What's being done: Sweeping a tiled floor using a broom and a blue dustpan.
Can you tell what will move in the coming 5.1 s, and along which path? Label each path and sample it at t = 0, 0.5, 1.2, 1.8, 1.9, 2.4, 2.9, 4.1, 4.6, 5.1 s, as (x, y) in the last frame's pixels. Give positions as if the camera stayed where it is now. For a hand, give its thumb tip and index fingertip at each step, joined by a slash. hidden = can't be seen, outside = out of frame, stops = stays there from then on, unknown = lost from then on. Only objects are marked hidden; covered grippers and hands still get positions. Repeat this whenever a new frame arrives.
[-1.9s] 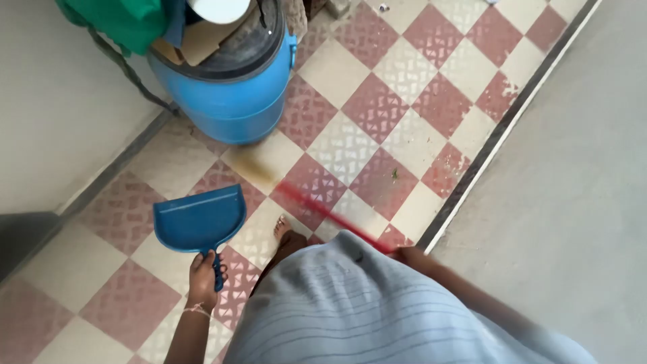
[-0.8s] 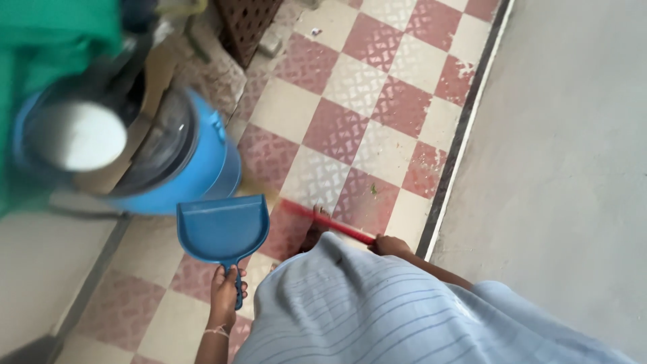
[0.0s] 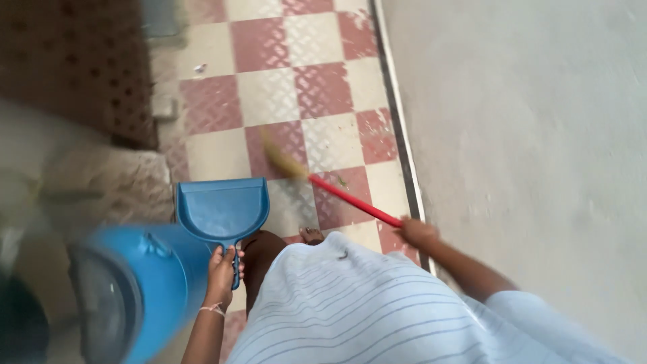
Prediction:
blue dustpan: (222, 211) (254, 143) (271, 140) (263, 140) (256, 141) (248, 130) (283, 149) (299, 130) (300, 97) (284, 68)
grass broom with red handle: (323, 185) (371, 173) (335, 295) (367, 230) (354, 263) (325, 163) (370, 304) (386, 230) (387, 100) (356, 142)
left hand: (232, 247)/(235, 249) (245, 177)/(245, 181) (252, 167)/(249, 171) (243, 168)/(240, 173) (238, 170)/(236, 174) (230, 157)/(226, 162) (261, 172)/(257, 176) (289, 160)/(287, 164) (291, 126)/(289, 132) (282, 97)/(282, 102)
right hand: (395, 231)/(405, 228) (430, 239)/(441, 243) (312, 354)/(313, 358) (321, 355)/(337, 344) outside (302, 234)/(301, 239) outside (393, 265)/(390, 269) (420, 192)/(418, 182) (389, 195)/(392, 200)

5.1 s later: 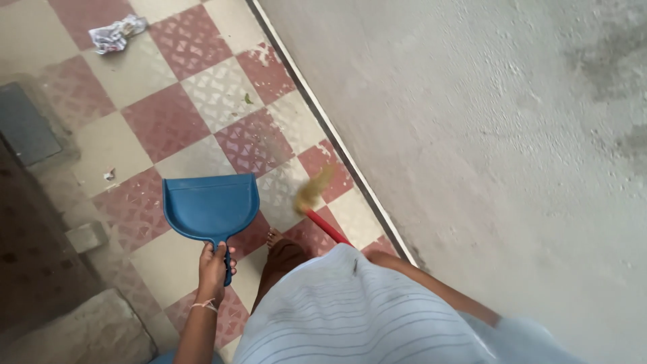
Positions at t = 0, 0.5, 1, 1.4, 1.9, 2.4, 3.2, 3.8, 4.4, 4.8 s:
blue dustpan: (211, 208) (195, 234) (223, 240) (261, 287) (298, 304) (299, 297) (251, 344) outside outside outside
grass broom with red handle: (315, 218) (331, 141) (294, 106) (275, 172) (306, 117) (323, 223) (220, 224) (183, 171) (226, 292) (85, 227)
small white paper scrap: (109, 175) (109, 175) (109, 175) (109, 175) (109, 175) (109, 175) (109, 175) (70, 198) (5, 67) (5, 67)
left hand: (223, 242)/(225, 245) (218, 265)/(221, 269) (253, 264)/(258, 265) (297, 292)/(301, 291) (335, 301)/(337, 298) (335, 293)/(337, 292) (287, 337)/(290, 333) outside outside outside
right hand: (368, 267)/(372, 267) (391, 230)/(391, 225) (329, 138)/(339, 140) (368, 134)/(374, 125) (362, 84)/(368, 75) (376, 154)/(374, 143) (323, 180)/(321, 165) (249, 175)/(261, 168) (230, 222)/(225, 211) (150, 184)/(170, 174)

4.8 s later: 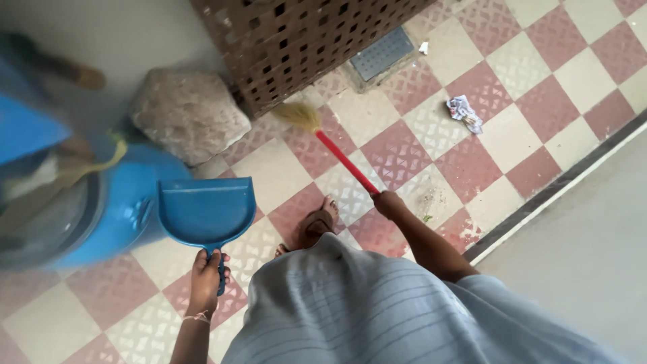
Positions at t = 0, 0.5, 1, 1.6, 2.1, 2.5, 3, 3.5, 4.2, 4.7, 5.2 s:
blue dustpan: (206, 212) (265, 142) (313, 87) (394, 78) (402, 109) (406, 101) (403, 112) (427, 119) (472, 159) (506, 128) (512, 110)
grass broom with red handle: (330, 145) (418, 151) (341, 147) (433, 224) (329, 251) (443, 207) (359, 241) (481, 204) (415, 260) (492, 242) (514, 182)
left hand: (218, 251)/(220, 255) (264, 180)/(265, 185) (296, 118)/(295, 121) (361, 84)/(357, 86) (369, 104)/(365, 106) (373, 101)/(367, 102) (371, 116)/(367, 118) (395, 123)/(391, 125) (443, 155)/(438, 154) (478, 131)/(473, 133) (484, 117)/(479, 119)
right hand: (371, 193)/(378, 204) (428, 211)/(432, 216) (379, 206)/(385, 212) (344, 284)/(330, 295) (290, 229)/(286, 239) (359, 243)/(371, 251) (322, 253)/(315, 262) (391, 248)/(400, 253) (384, 249)/(383, 250) (431, 296)/(420, 291) (475, 218)/(471, 223)

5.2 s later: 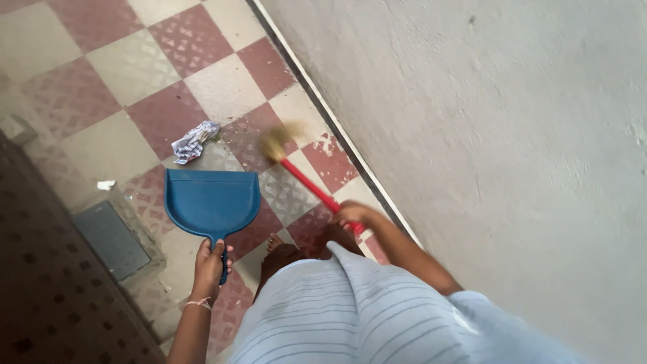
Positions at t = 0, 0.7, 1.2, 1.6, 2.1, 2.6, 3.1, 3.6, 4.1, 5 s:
blue dustpan: (212, 203) (219, 224) (281, 260) (305, 277) (327, 271) (300, 273) (280, 284) (219, 306) (179, 342) (152, 342)
grass broom with red handle: (293, 170) (306, 129) (293, 178) (315, 123) (261, 100) (317, 176) (216, 140) (251, 221) (147, 168) (157, 128)
left hand: (221, 240)/(223, 244) (249, 243)/(254, 245) (316, 263)/(319, 263) (343, 270)/(345, 270) (359, 259)/(361, 257) (335, 265)/(336, 263) (315, 274)/(318, 272) (257, 301)/(261, 299) (220, 333)/(224, 331) (194, 335)/(200, 331)
right hand: (331, 221)/(334, 223) (347, 151)/(346, 154) (387, 133)/(389, 123) (366, 71)/(370, 58) (356, 88)/(365, 86) (363, 107)/(359, 95) (323, 121)/(328, 112) (280, 149)/(281, 142) (255, 150)/(268, 141) (222, 119)/(225, 116)

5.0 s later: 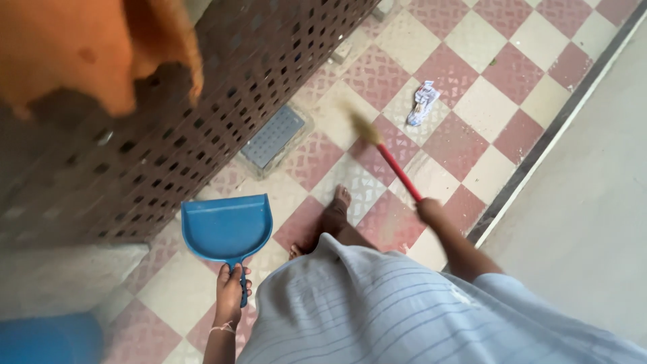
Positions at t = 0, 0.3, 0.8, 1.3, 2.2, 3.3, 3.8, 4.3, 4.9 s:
blue dustpan: (227, 230) (255, 179) (302, 122) (311, 82) (383, 44) (418, 73) (400, 68) (422, 74) (431, 94)
grass broom with red handle: (388, 157) (352, 129) (394, 83) (367, 127) (433, 134) (446, 160) (362, 214) (442, 167) (354, 291)
left hand: (238, 265)/(241, 267) (263, 214)/(265, 218) (304, 156)/(305, 159) (304, 113)/(305, 117) (362, 62)/(361, 68) (389, 77)/(384, 79) (375, 75)/(370, 79) (392, 78)/(388, 80) (401, 93)/(397, 94)
right hand: (415, 207)/(418, 207) (392, 206)/(395, 203) (409, 155)/(415, 166) (427, 171)/(432, 172) (459, 201)/(472, 207) (375, 217)/(385, 225) (331, 233)/(330, 243) (366, 214)/(370, 217) (342, 273)/(345, 270)

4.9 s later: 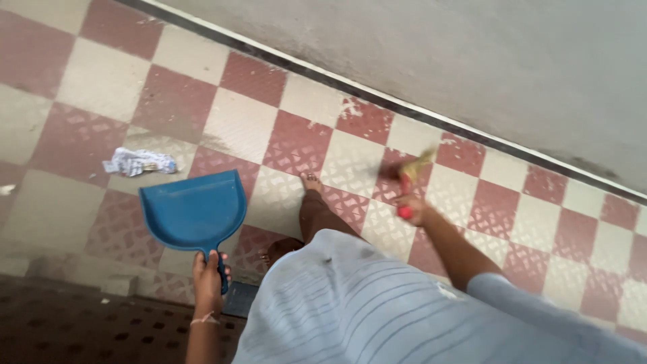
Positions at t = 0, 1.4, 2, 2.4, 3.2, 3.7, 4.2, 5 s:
blue dustpan: (194, 213) (226, 117) (157, 137) (73, 100) (110, 130) (237, 134) (255, 126) (233, 141)
grass broom with red handle: (406, 187) (322, 110) (289, 55) (155, 34) outside (221, 94) (123, 28) (194, 73)
large crumpled printed paper: (141, 162) (141, 162) (141, 162) (141, 162) (141, 162) (141, 162) (55, 80) outside
left hand: (214, 250)/(216, 253) (244, 153)/(247, 157) (186, 159)/(191, 163) (113, 121)/(118, 126) (158, 120)/(165, 119) (260, 104)/(262, 102) (275, 94)/(278, 91) (258, 105)/(260, 104)
right hand: (395, 204)/(390, 200) (377, 157)/(380, 160) (352, 93)/(354, 100) (251, 41)/(254, 46) outside outside outside outside

